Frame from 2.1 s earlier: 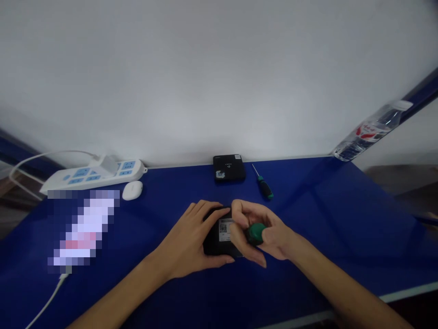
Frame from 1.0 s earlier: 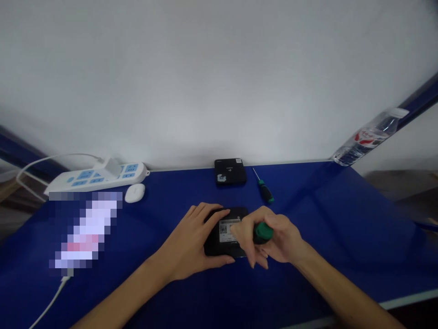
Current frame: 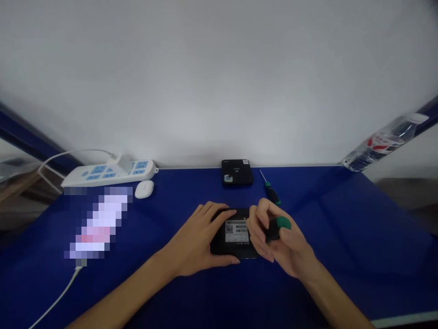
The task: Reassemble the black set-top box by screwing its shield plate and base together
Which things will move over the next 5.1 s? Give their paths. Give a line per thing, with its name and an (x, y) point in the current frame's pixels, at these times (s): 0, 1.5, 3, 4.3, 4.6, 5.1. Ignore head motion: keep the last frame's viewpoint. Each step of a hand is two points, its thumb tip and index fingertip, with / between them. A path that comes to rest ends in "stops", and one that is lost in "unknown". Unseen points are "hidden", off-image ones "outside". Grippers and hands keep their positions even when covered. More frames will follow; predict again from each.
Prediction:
right hand: (280, 234)/(268, 231) (282, 221)/(276, 228) (280, 219)/(264, 237) (282, 228)/(265, 228) (278, 230)/(266, 234) (281, 215)/(263, 241)

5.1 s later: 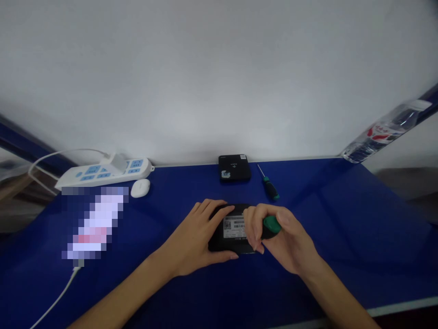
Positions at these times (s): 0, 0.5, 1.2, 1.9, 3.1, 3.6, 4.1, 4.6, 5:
large green and black screwdriver: (270, 226) (270, 226) (268, 228) (269, 228) (264, 239) stops
left hand: (238, 258)/(237, 210) (228, 227)/(229, 201) (223, 231)/(227, 205) stops
right hand: (276, 211)/(259, 238) (276, 216)/(255, 226) (275, 216)/(258, 245) (273, 211)/(256, 242) (270, 249)/(252, 236) (270, 251)/(253, 237) stops

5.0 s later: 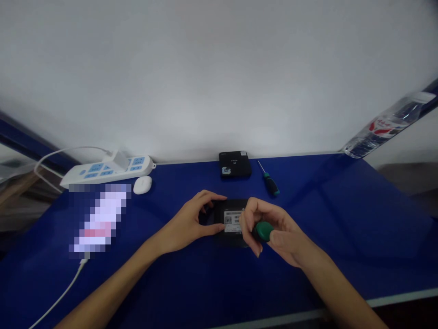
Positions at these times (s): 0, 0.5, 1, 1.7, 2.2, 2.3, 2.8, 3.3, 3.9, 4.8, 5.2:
large green and black screwdriver: (263, 231) (263, 231) (263, 232) (262, 232) (262, 233) (262, 233) (262, 234) (264, 232) (266, 229) (270, 222) (263, 223)
right hand: (269, 243)/(251, 231) (268, 244)/(251, 230) (268, 247)/(251, 232) (268, 244)/(251, 231) (266, 245)/(251, 231) (266, 245)/(251, 231) (268, 248)/(250, 232) (272, 238)/(250, 233) (266, 239)/(258, 224) (271, 226)/(262, 226) (266, 216)/(257, 236)

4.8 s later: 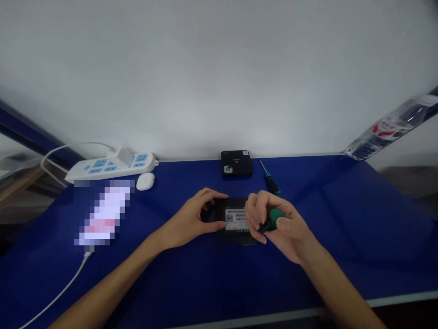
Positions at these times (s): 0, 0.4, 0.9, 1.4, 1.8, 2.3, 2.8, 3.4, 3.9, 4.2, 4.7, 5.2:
large green and black screwdriver: (272, 219) (265, 220) (248, 222) (265, 189) (252, 181) (244, 185) (244, 184) (248, 183) (247, 184) (247, 184) (244, 187) (256, 185)
black set-top box with white barcode label: (233, 221) (230, 223) (223, 222) (223, 223) (223, 222) (223, 222) (224, 220) (224, 220) (225, 220) (225, 220) (226, 221) (230, 222)
left hand: (225, 223)/(229, 199) (221, 226)/(228, 201) (214, 225)/(221, 200) (215, 227)/(221, 201) (215, 226)/(222, 202) (215, 226)/(222, 202) (215, 225)/(221, 200) (215, 223)/(221, 199) (215, 223)/(221, 199) (215, 223)/(221, 199) (225, 214)/(223, 194) (224, 212)/(227, 193)
right hand: (273, 224)/(264, 224) (269, 213)/(258, 233) (247, 222)/(244, 221) (269, 166)/(260, 202) (251, 164)/(248, 193) (249, 171)/(240, 187) (248, 172)/(238, 190) (252, 167)/(241, 190) (245, 177)/(243, 185) (251, 168)/(238, 193) (241, 182)/(240, 186) (261, 162)/(253, 193)

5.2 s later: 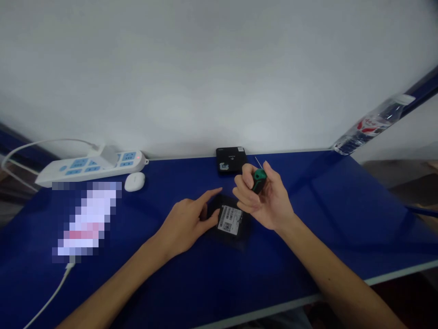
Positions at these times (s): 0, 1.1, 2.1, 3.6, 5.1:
large green and black screwdriver: (258, 181) (248, 208) (249, 217) (250, 207) (251, 209)
right hand: (263, 157)/(255, 190) (248, 202)/(241, 219) (246, 233)/(239, 221) (248, 193)/(243, 222) (252, 208)/(246, 223)

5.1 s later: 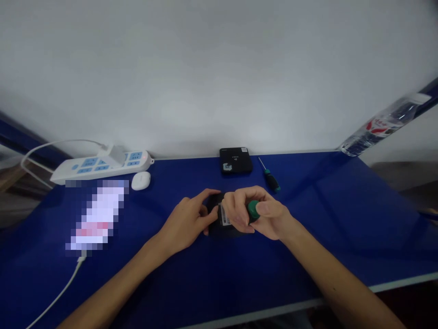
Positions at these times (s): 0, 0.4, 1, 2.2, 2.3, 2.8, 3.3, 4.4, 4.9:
right hand: (253, 210)/(247, 224) (252, 220)/(247, 214) (252, 191)/(249, 224) (250, 192)/(249, 226) (250, 195)/(249, 226) (251, 206)/(245, 208) (252, 188)/(248, 205) (250, 215)/(247, 207) (251, 204)/(244, 212)

